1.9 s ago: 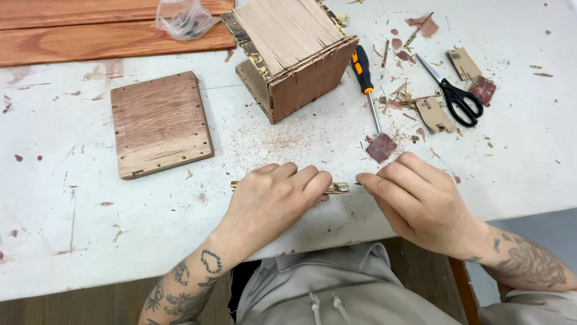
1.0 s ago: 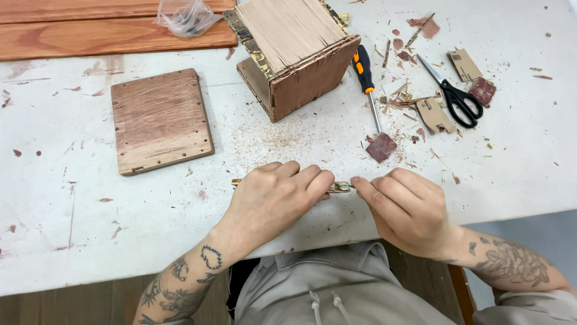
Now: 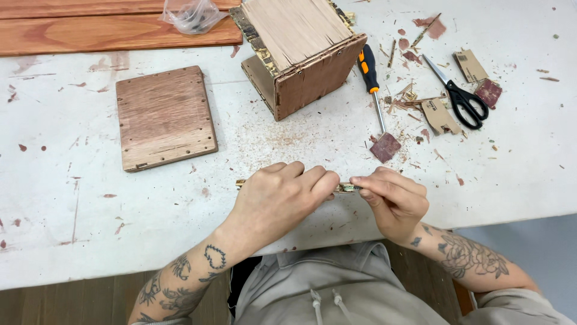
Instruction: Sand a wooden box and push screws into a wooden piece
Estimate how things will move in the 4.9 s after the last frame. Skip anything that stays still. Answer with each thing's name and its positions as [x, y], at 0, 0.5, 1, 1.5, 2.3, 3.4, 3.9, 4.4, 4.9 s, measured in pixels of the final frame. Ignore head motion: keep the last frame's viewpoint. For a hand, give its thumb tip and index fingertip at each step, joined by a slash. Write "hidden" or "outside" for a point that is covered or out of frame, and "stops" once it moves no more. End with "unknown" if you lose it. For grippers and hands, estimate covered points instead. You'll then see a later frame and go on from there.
plywood panel with rough edges: [296, 187] [296, 186] [296, 184] [296, 176] [297, 175] [298, 178] stops
small black screw: [358, 188] [355, 186] [358, 184] [358, 180] [357, 174] [363, 176] [360, 179] [358, 182] [368, 182]
left hand: [333, 193]/[320, 183] [325, 177]/[316, 187] [333, 190]/[320, 181] [331, 187]/[322, 175] [330, 186]/[323, 172] [333, 177]/[318, 178] [335, 179]/[318, 177] [327, 177]/[320, 180] [330, 177]/[320, 179]
right hand: [362, 186]/[353, 181] [364, 186]/[354, 183] [367, 179]/[357, 170] [367, 176]/[354, 176] [367, 179]/[354, 166] [378, 168]/[366, 173] [379, 177]/[363, 169] [373, 185]/[361, 177] [378, 201]/[354, 173]

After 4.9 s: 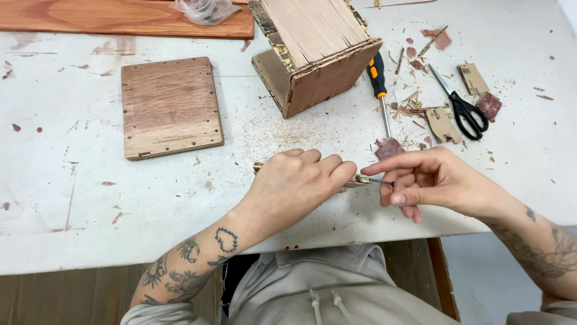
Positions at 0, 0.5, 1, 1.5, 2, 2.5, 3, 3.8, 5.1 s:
left hand: [343, 176]/[333, 177] [342, 175]/[332, 179] [330, 173]/[334, 180] [332, 173]/[334, 179] [346, 180]/[334, 178] [346, 181]/[335, 179] [343, 177]/[333, 181] [333, 176]/[333, 183] [336, 177]/[333, 178]
right hand: [390, 202]/[366, 173] [388, 180]/[415, 210] [391, 174]/[388, 211] [390, 190]/[389, 202] [397, 170]/[400, 180] [382, 197]/[400, 180] [385, 179]/[411, 204] [387, 193]/[367, 202] [380, 203]/[369, 182]

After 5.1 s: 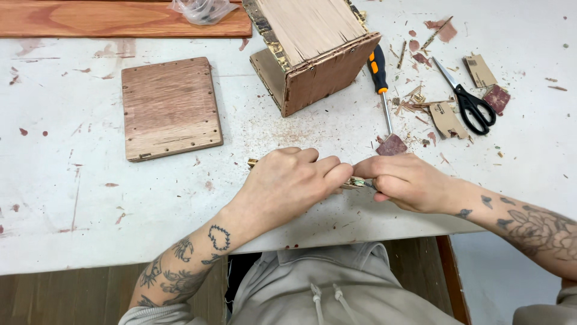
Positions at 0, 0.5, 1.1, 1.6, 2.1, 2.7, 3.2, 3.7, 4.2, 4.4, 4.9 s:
small black screw: [370, 185] [370, 183] [382, 164] [366, 155] [367, 158] [400, 95] [375, 128] [374, 184] stops
left hand: [334, 175]/[331, 177] [342, 186]/[333, 174] [343, 182]/[336, 166] [343, 185]/[334, 171] [344, 185]/[335, 171] [346, 176]/[331, 176] [342, 186]/[329, 175] [341, 175]/[329, 179] [338, 173]/[332, 180] stops
right hand: [379, 202]/[369, 180] [365, 194]/[365, 190] [397, 174]/[385, 169] [366, 174]/[362, 171] [364, 175]/[366, 167] [411, 104]/[408, 115] [391, 127]/[392, 130] [389, 188]/[379, 179] [385, 183]/[370, 179] [385, 183]/[369, 175] [377, 179]/[368, 176]

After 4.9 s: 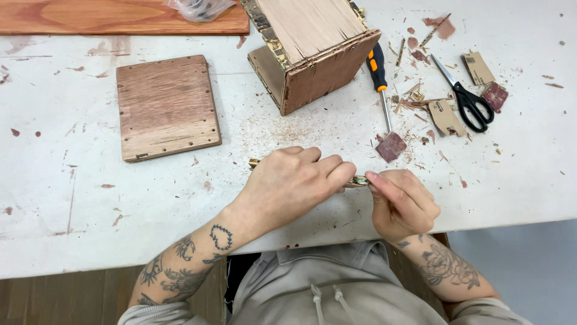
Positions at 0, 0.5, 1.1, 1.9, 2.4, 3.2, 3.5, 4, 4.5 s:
small black screw: [370, 181] hidden hidden hidden hidden [371, 154] [380, 172] [373, 173] [373, 169]
left hand: [337, 170]/[331, 179] [338, 171]/[331, 180] [341, 169]/[334, 173] [348, 185]/[337, 173] [345, 184]/[339, 167] [346, 185]/[341, 168] [346, 185]/[342, 168] [349, 184]/[335, 167] [349, 184]/[337, 167]
right hand: [376, 179]/[368, 176] [382, 179]/[374, 176] [378, 173]/[367, 173] [376, 179]/[370, 169] [379, 175]/[377, 163] [382, 156]/[365, 152] [389, 169]/[385, 164] [397, 173]/[378, 164] [389, 166]/[372, 163]

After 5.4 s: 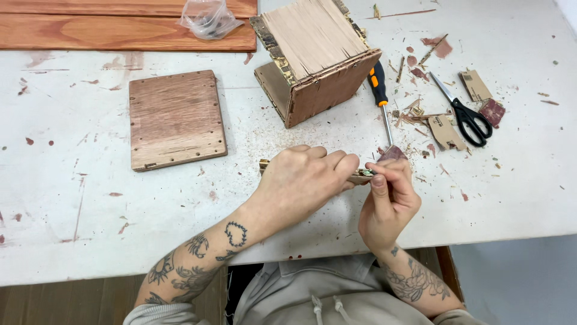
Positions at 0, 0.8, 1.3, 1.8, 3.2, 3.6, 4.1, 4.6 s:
plywood panel with rough edges: [316, 174] [328, 177] [339, 189] [344, 195] [340, 195] [341, 195] [338, 197] [336, 197]
small black screw: [372, 173] [360, 152] [368, 150] [368, 149] [372, 150] [376, 151] [391, 131] [382, 136]
left hand: [350, 186]/[342, 171] [343, 169]/[354, 128] [362, 174]/[366, 124] [365, 179]/[372, 140] [361, 183]/[368, 145] [365, 181]/[374, 139] [363, 187]/[365, 148] [361, 185]/[364, 148]
right hand: [378, 171]/[370, 162] [370, 157]/[373, 151] [375, 154]/[378, 148] [371, 151]/[369, 148] [380, 158]/[373, 156] [377, 165]/[372, 161] [370, 148]/[373, 135] [368, 142]/[365, 138]

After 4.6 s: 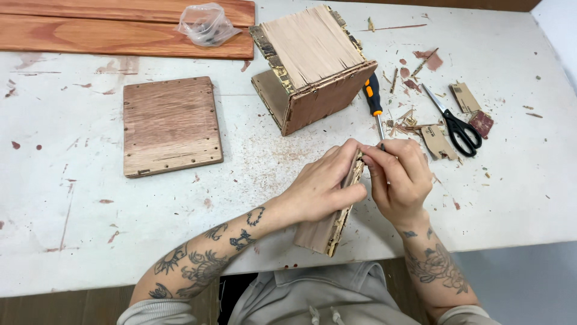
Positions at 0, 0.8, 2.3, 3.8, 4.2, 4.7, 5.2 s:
small black screw: [382, 145] [386, 138] [376, 160] [356, 168] [359, 161] [398, 136] [394, 124]
right hand: [368, 151]/[365, 147] [371, 151]/[368, 149] [396, 163]/[377, 170] [355, 176]/[353, 172] [352, 169]/[352, 167] [389, 156]/[386, 144] [363, 159]/[365, 150]

